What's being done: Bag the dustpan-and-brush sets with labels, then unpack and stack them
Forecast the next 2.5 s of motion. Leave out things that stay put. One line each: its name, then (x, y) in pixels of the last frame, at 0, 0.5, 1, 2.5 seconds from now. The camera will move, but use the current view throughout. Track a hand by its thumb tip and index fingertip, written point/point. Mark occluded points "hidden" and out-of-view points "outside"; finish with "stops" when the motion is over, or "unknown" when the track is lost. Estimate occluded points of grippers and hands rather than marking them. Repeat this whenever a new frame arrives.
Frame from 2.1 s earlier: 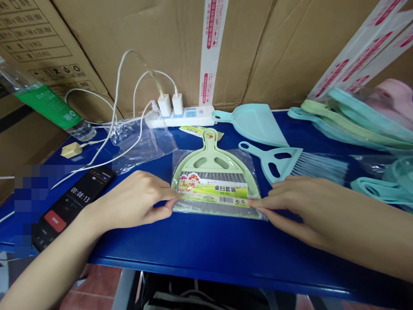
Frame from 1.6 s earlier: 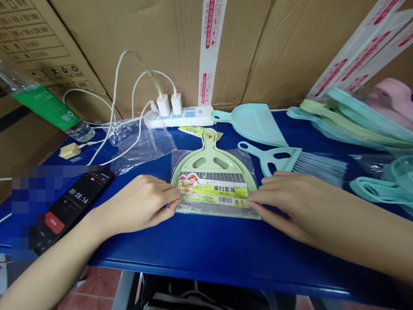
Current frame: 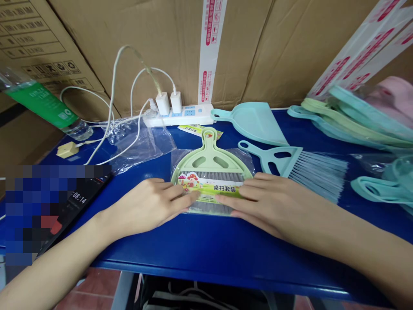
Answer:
left hand: (187, 203)/(196, 196) (191, 212)/(202, 197) (195, 212)/(201, 197) (199, 213)/(201, 196)
right hand: (229, 206)/(214, 199) (229, 207)/(216, 202) (224, 209)/(211, 199) (219, 208)/(215, 202)

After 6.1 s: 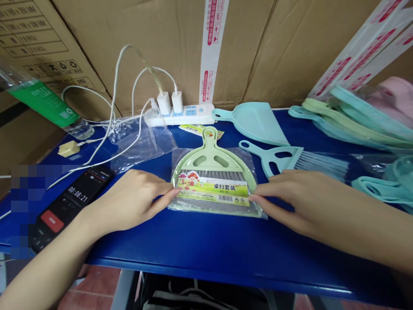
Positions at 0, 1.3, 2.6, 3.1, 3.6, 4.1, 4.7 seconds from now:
left hand: (180, 191)/(162, 206) (177, 183)/(169, 185) (180, 188)/(175, 188) (181, 190)/(177, 189) (183, 190)/(175, 191) (180, 189)/(174, 191) (177, 200)/(205, 195)
right hand: (253, 194)/(258, 207) (237, 197)/(247, 200) (242, 193)/(251, 198) (246, 191)/(256, 198) (243, 195)/(247, 199) (238, 193)/(246, 193) (227, 202)/(210, 197)

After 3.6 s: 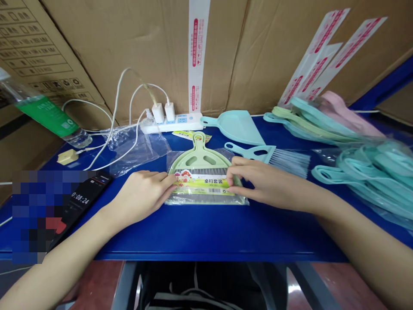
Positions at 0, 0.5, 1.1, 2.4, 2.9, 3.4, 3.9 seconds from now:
light blue hand brush: (269, 156) (269, 156) (269, 156) (269, 156) (269, 156) (262, 168) (262, 168)
left hand: (178, 183)/(171, 187) (175, 183)/(170, 187) (174, 196)/(197, 190) (184, 189)/(173, 194) (185, 190)/(169, 197) (179, 185)/(175, 194) (180, 186)/(184, 184)
right hand: (227, 186)/(231, 190) (225, 185)/(231, 185) (214, 192)/(201, 191) (219, 183)/(225, 191) (224, 179)/(224, 192) (243, 158)/(243, 171) (251, 157)/(254, 160)

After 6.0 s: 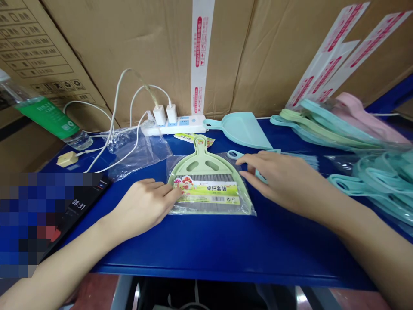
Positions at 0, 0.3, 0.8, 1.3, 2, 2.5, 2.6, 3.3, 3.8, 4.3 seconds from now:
bagged green dustpan-and-brush set: (205, 177) (205, 178) (205, 177) (206, 177) (206, 183) (206, 187) (206, 187) (209, 190) (218, 199) (228, 197)
left hand: (176, 193)/(174, 200) (172, 184)/(166, 191) (167, 185)/(165, 192) (167, 186)/(166, 191) (163, 186)/(166, 193) (160, 185)/(165, 192) (160, 186)/(165, 193) (164, 185)/(166, 192) (178, 183)/(177, 185) (186, 211)/(192, 214)
right hand: (245, 169)/(240, 170) (239, 171)/(236, 168) (237, 173)/(233, 173) (236, 173)/(222, 160) (236, 175)/(230, 172) (235, 176)/(239, 181) (234, 176)/(239, 181) (238, 163)/(236, 163) (243, 165)/(231, 165) (301, 198)/(278, 177)

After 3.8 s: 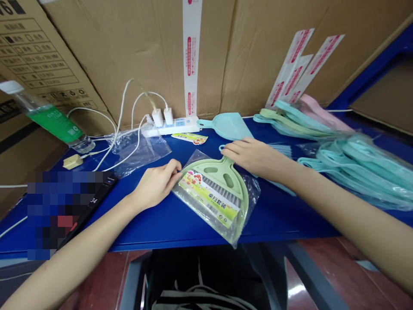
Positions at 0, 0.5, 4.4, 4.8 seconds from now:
bagged green dustpan-and-brush set: (214, 189) (222, 183) outside outside
left hand: (179, 173)/(178, 174) (187, 193)/(192, 196) (205, 199)/(199, 204) (225, 146)/(225, 145)
right hand: (232, 155)/(222, 157) (271, 171)/(256, 160) outside (250, 171)/(239, 160)

